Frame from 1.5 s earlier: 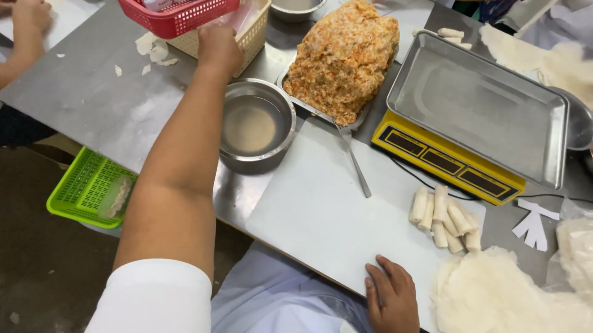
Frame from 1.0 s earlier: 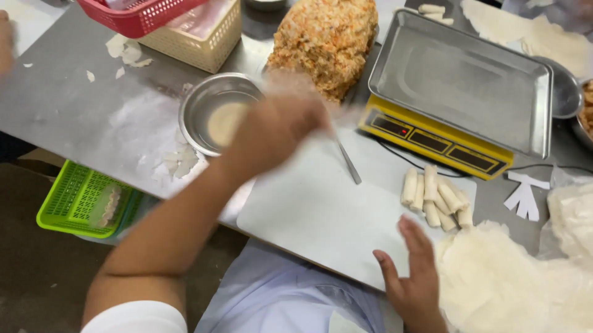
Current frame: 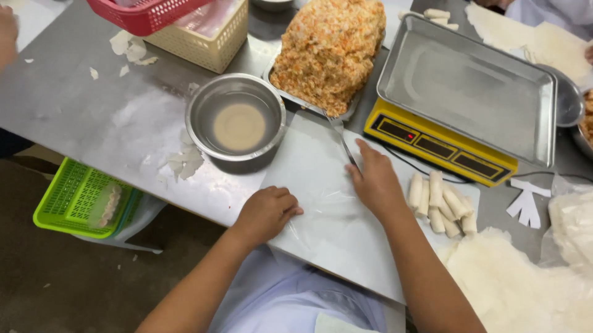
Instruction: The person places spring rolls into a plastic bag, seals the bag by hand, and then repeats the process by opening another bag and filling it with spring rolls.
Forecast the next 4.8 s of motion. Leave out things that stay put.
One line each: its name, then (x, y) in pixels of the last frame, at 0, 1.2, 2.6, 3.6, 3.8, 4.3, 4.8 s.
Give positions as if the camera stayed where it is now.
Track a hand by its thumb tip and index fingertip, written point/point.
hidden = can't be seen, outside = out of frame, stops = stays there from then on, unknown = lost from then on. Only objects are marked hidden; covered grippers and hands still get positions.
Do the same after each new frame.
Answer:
clear plastic bag: (324, 213) (332, 225) (323, 194) stops
metal utensil: (348, 152) (361, 56) stops
spring roll: hidden hidden (377, 245) (375, 259) (370, 256) (370, 260) hidden
spring roll: hidden hidden (389, 235) (384, 251) (378, 249) (377, 254) (378, 254)
spring roll: hidden hidden (395, 211) (390, 210) (388, 229) (386, 247) (386, 247)
spring roll: hidden hidden (412, 195) (412, 195) (412, 195) (412, 195) (399, 239)
left hand: (300, 208)/(294, 208) (297, 222)/(296, 216) (370, 245)/(370, 234) (395, 273)/(382, 239) (385, 261)/(380, 235) (388, 266)/(387, 230) (391, 258)/(392, 220)
right hand: (358, 167)/(361, 144) (365, 205)/(366, 218) (397, 244)/(398, 236) (391, 225)/(397, 222) (389, 244)/(393, 238) (405, 248)/(396, 242) (391, 252)/(395, 240)

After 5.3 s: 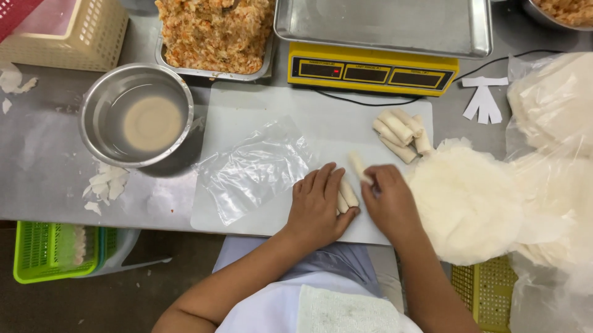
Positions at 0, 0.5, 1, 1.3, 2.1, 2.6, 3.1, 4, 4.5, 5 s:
clear plastic bag: (257, 169) (257, 169) (257, 169) (257, 169) (257, 169) (257, 169) (257, 169) (257, 169) (257, 169) (280, 151)
spring roll: hidden hidden hidden (319, 210) (333, 216) (336, 220) (325, 217) (340, 209) (336, 204) (341, 215)
spring roll: (332, 209) (330, 206) (328, 204) (328, 204) (336, 206) (338, 209) (333, 207) (342, 198) (339, 196) (343, 206)
spring roll: (341, 202) (343, 209) (336, 197) (337, 197) (340, 197) (341, 198) (338, 197) (346, 188) (339, 185) (344, 197)
spring roll: (348, 193) (350, 199) (346, 190) (346, 191) (345, 188) (345, 188) (342, 187) (347, 178) (336, 176) (346, 188)
spring roll: (360, 169) (356, 186) (355, 184) (355, 184) (348, 178) (347, 177) (345, 177) (345, 166) (341, 165) (350, 179)
spring roll: hidden hidden (370, 171) (372, 173) (350, 169) (348, 168) (346, 168) (345, 156) (343, 158) (357, 172)
spring roll: hidden (381, 133) (372, 153) stops
spring roll: hidden (392, 130) (393, 153) stops
left hand: (355, 211)/(342, 169) (366, 218)/(356, 177) (339, 202)/(333, 174) (322, 222)/(322, 190) (345, 215)/(336, 164) (327, 170)/(327, 142) (323, 170)/(329, 145) (334, 171)/(334, 144) (332, 176)/(327, 149) (309, 200)/(316, 197)
right hand: (367, 183)/(368, 173) (393, 142)/(402, 134) (378, 183)/(379, 175) (372, 183)/(379, 170) (370, 169)/(360, 154) (380, 175)/(371, 160) (332, 231)/(334, 216) (360, 162)/(350, 158) (319, 207)/(334, 162) (327, 217)/(351, 174)

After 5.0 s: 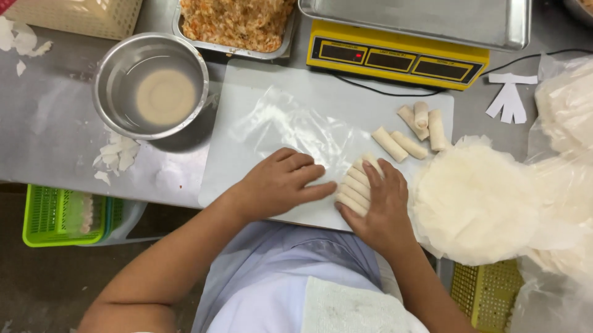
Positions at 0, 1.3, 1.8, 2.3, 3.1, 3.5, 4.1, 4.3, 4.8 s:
clear plastic bag: (295, 134) (299, 118) (304, 119) (300, 122) (294, 119) (296, 123) (280, 126) (290, 136) (286, 128)
spring roll: (350, 205) (342, 222) (333, 216) (326, 197) (317, 191) (298, 176) (285, 179) (277, 181) (280, 182)
spring roll: (353, 196) (340, 212) (333, 206) (330, 186) (325, 185) (306, 172) (292, 176) stops
spring roll: (356, 187) (348, 196) (333, 195) (334, 177) (331, 177) (315, 170) (300, 173) (298, 177) (311, 180)
spring roll: (359, 178) (349, 185) (333, 185) (339, 168) (337, 168) (323, 166) (309, 171) (307, 175) (319, 175)
spring roll: (363, 169) (350, 176) (335, 175) (344, 160) (340, 161) (332, 161) (317, 169) (317, 173) (326, 173)
spring roll: (371, 163) hidden (336, 165) (348, 151) (344, 153) (340, 157) (325, 167) (326, 171) (322, 160)
left hand: (320, 187)/(327, 184) (319, 167)/(323, 162) (311, 169)/(318, 153) (306, 177)/(308, 168) (302, 183)/(304, 172) (288, 177)/(291, 166) (280, 183)/(283, 166) (267, 144)/(262, 123) (327, 198)/(327, 157)
right hand: (336, 207)/(365, 163) (325, 229)/(328, 193) (322, 226)/(331, 176) (309, 207)/(333, 170) (313, 209)/(328, 161) (305, 198)/(334, 177) (338, 177)/(334, 165) (340, 171)/(338, 161) (333, 164)/(332, 162)

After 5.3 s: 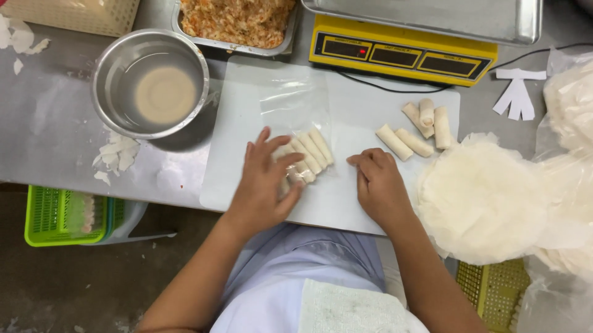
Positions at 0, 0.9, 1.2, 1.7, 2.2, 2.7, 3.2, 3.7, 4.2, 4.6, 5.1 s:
clear plastic bag: (296, 128) (292, 126) (268, 134) (253, 135) (303, 163) (305, 161) (302, 155) (310, 136) (308, 131) (308, 141) (297, 133)
spring roll: (284, 183) (291, 173) (276, 173) (272, 177) (303, 198) (305, 196) (294, 186) (286, 157) (289, 164) (291, 169) hidden
spring roll: (294, 173) (290, 165) (275, 165) (265, 168) (300, 190) (304, 186) (298, 187) (289, 159) (288, 162) (287, 165) hidden
spring roll: (301, 165) (296, 155) (280, 156) (270, 159) (308, 183) (311, 181) (308, 182) (300, 158) (299, 157) (298, 157) hidden
spring roll: (307, 156) (300, 148) (283, 148) (274, 150) (315, 176) (318, 173) (315, 176) (310, 157) (307, 153) (304, 150) hidden
spring roll: (313, 150) (306, 140) (287, 140) (280, 143) (322, 170) (324, 167) (323, 168) (320, 157) (316, 149) (312, 143) hidden
spring roll: (322, 145) (314, 134) (292, 134) (286, 136) (327, 164) (329, 161) (330, 161) (329, 157) (324, 147) (319, 139) hidden
left hand: (302, 186)/(304, 159) (283, 183)/(282, 176) (281, 197)/(284, 192) (263, 193)/(257, 174) (271, 133)/(271, 138) (279, 129)/(276, 118) (311, 225)/(312, 204) (300, 195)/(290, 172) (325, 161)/(325, 153) (287, 196)/(289, 184) (295, 205)/(296, 199)
right hand: (361, 169)/(349, 165) (293, 186)/(295, 159) (280, 179)/(286, 154) (268, 185)/(279, 159) (309, 210)/(300, 186) (305, 207)/(303, 181) (310, 209)/(323, 169) (322, 183)/(334, 159) (334, 191)/(331, 173) (301, 191)/(305, 165) (287, 160)/(294, 149)

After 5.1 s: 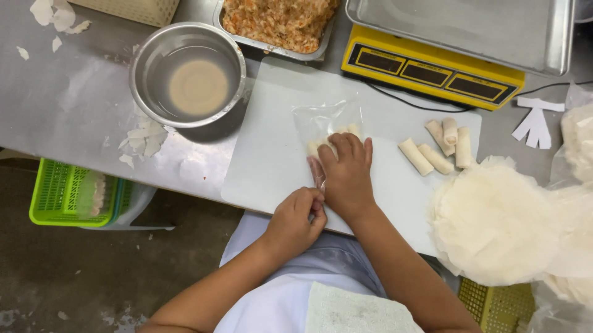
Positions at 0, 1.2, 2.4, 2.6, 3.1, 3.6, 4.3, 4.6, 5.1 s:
clear plastic bag: (328, 137) (336, 167) (339, 179) (341, 179) (333, 171) (332, 168) (344, 170) (339, 164) (339, 164)
spring roll: hidden (310, 179) (310, 179) (310, 179) (310, 179) (308, 181) (311, 164) stops
spring roll: hidden (352, 161) (352, 161) (352, 161) (322, 173) (317, 170) (321, 159) stops
spring roll: hidden (357, 159) (357, 159) (357, 159) (330, 166) (324, 162) (329, 153) stops
spring roll: hidden (359, 156) (359, 156) (359, 156) (359, 156) (332, 156) (336, 147) stops
left hand: (318, 207)/(321, 201) (322, 184)/(332, 172) (297, 166)/(301, 158) (299, 165)/(300, 159) (297, 160)/(297, 157) (297, 161)/(298, 157) (289, 151)/(300, 145) (366, 213)/(370, 198) (370, 232)/(373, 226)
right hand: (314, 163)/(322, 152) (368, 199)/(376, 195) (414, 258)/(406, 250) (424, 267)/(412, 251) (344, 209)/(314, 176) (341, 187)/(337, 198) (432, 235)/(417, 222) (421, 224)/(415, 201) (388, 217)/(379, 192)

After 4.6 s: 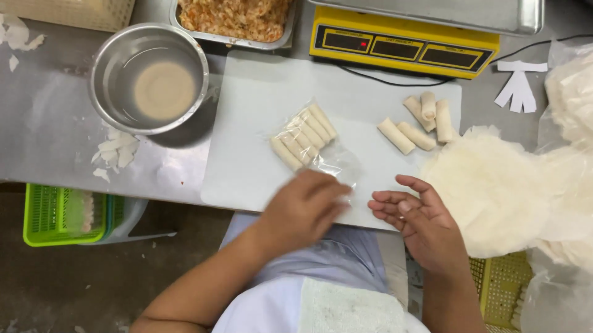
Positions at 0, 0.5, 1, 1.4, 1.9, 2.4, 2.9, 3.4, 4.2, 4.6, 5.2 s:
clear plastic bag: (317, 153) (317, 153) (317, 153) (313, 154) (315, 158) (318, 161) (323, 150) (328, 154) (320, 159) stops
spring roll: (285, 154) (285, 154) (285, 154) (285, 154) (285, 154) (285, 154) (290, 141) (296, 149) (285, 155) (290, 164) (290, 170)
spring roll: (296, 148) (296, 148) (296, 148) (296, 148) (296, 148) (296, 148) (300, 136) (304, 140) (295, 149) (297, 155) (294, 159)
left hand: (342, 201)/(345, 185) (346, 220)/(350, 214) (149, 211)/(156, 203) (287, 233)/(267, 202) (336, 216)/(338, 196) (332, 200)/(330, 216) (343, 215)/(341, 213) (273, 135)/(279, 128) (330, 203)/(337, 197) (278, 132)/(285, 124) (284, 133)/(289, 127)
right hand: (404, 205)/(396, 183) (367, 203)/(357, 178) (358, 202)/(349, 192) (336, 196)/(310, 186) (348, 220)/(330, 183) (363, 225)/(349, 202) (321, 188)/(299, 168) (331, 185)/(313, 166) (339, 194)/(320, 188) (330, 188)/(317, 173) (320, 175)/(322, 181)

